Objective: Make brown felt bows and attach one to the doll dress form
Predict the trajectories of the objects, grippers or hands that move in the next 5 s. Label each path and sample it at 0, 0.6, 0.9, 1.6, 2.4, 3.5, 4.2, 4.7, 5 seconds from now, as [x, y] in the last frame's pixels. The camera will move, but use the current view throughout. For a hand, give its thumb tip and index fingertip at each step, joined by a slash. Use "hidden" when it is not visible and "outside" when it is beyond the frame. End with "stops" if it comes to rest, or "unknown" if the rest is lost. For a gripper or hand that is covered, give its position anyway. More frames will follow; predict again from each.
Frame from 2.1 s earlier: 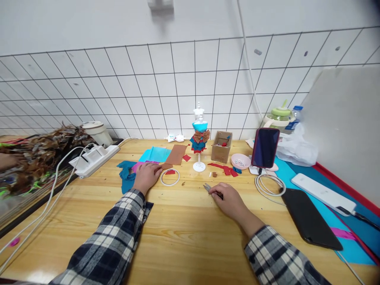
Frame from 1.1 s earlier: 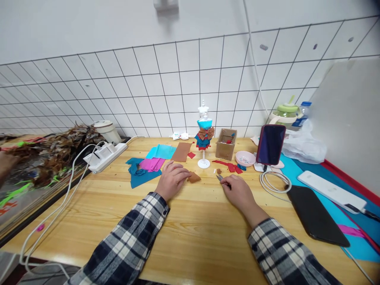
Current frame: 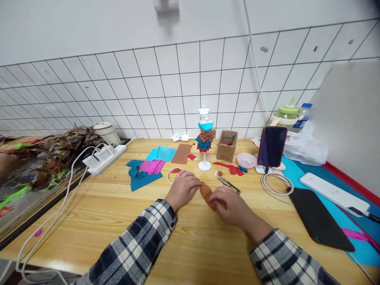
small brown felt strip: [207, 194] [208, 193] [206, 196] [206, 196] [201, 201] stops
thin white tape roll: [175, 176] [175, 176] [175, 176] [178, 175] [198, 178] [196, 184] [193, 182] [198, 185] [192, 180]
short white tape strip: hidden hidden hidden hidden hidden hidden hidden [210, 186] [200, 188]
left hand: [199, 185]/[203, 185] [206, 196]/[208, 190] [204, 193]/[206, 190] [176, 181]/[176, 181] [198, 189]/[199, 187] [201, 196]/[205, 191] [201, 192]/[204, 184] [197, 189]/[202, 185] [192, 182]/[195, 183]
right hand: [219, 203]/[212, 207] [214, 209]/[209, 208] [213, 210]/[207, 211] [216, 203]/[209, 201] [207, 190]/[210, 178] [204, 197]/[206, 194] [209, 194]/[205, 189] [216, 187]/[216, 188] [209, 193]/[207, 194]

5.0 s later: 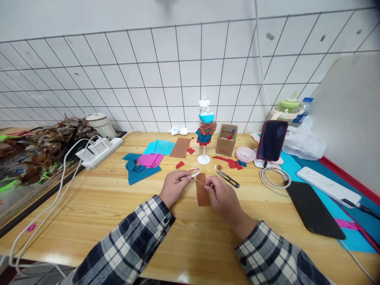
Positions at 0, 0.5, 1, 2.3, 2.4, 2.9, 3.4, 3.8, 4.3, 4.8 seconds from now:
thin white tape roll: [191, 173] [169, 165] stops
short white tape strip: [199, 181] [201, 180] [202, 185] [208, 175] [208, 175] [205, 183] [203, 182] [202, 183] [204, 184] [207, 183]
left hand: [192, 176]/[194, 177] [173, 169]/[175, 165] [196, 183]/[196, 182] [197, 179]/[213, 179] [199, 181]/[213, 180] [205, 189]/[209, 187] [199, 186]/[206, 187] [202, 184]/[207, 185] [204, 186]/[208, 189] [205, 187]/[210, 189]

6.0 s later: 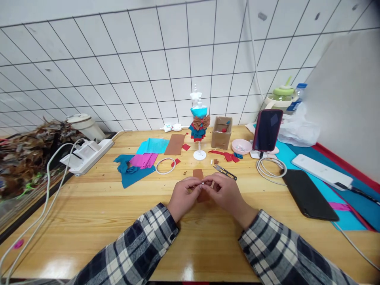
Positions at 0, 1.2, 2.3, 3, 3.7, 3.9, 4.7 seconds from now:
short white tape strip: [202, 183] [210, 179] [227, 128] hidden hidden hidden hidden
left hand: [202, 185]/[207, 185] [205, 195]/[209, 197] [206, 196]/[209, 199] [205, 195]/[208, 196] [201, 195]/[203, 198] [202, 196]/[204, 200] [201, 185]/[203, 168]
right hand: [205, 185]/[203, 182] [214, 174]/[213, 176] [233, 127]/[233, 128] [230, 137]/[227, 133] [207, 191]/[203, 187] [208, 191]/[205, 189] [220, 176]/[217, 177]

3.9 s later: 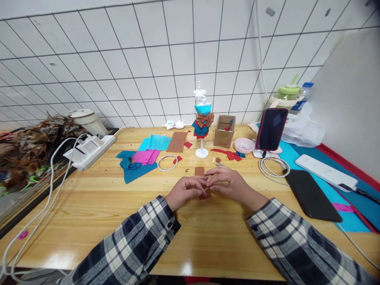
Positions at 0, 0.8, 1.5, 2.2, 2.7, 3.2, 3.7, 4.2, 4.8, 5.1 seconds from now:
black-handled thread snips: [220, 165] [223, 167] [223, 168] [222, 167] [223, 168] [223, 168] [226, 165] [232, 168] stops
left hand: [205, 193]/[206, 196] [203, 182]/[205, 165] [222, 187]/[220, 180] [215, 185]/[217, 184] [205, 181]/[207, 181] [219, 189]/[218, 179] [212, 183]/[212, 176] [202, 197]/[202, 196] [203, 192]/[205, 192] [203, 190]/[204, 191]
right hand: [210, 187]/[207, 186] [222, 174]/[219, 175] [227, 173]/[225, 173] [224, 174]/[219, 174] [224, 174]/[219, 175] [226, 176]/[219, 175] [230, 169]/[225, 168] [208, 198]/[208, 197] [208, 190]/[209, 191] [210, 189]/[210, 192]

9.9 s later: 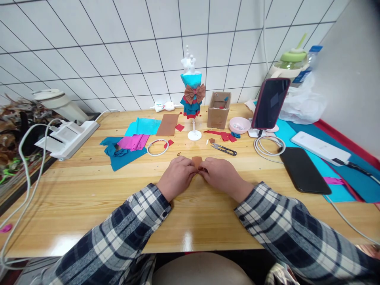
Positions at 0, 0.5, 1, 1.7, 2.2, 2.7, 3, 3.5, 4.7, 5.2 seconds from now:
small brown felt strip: [197, 163] [197, 165] [196, 165] [199, 167] [198, 168] [199, 168] [200, 170] [200, 170] stops

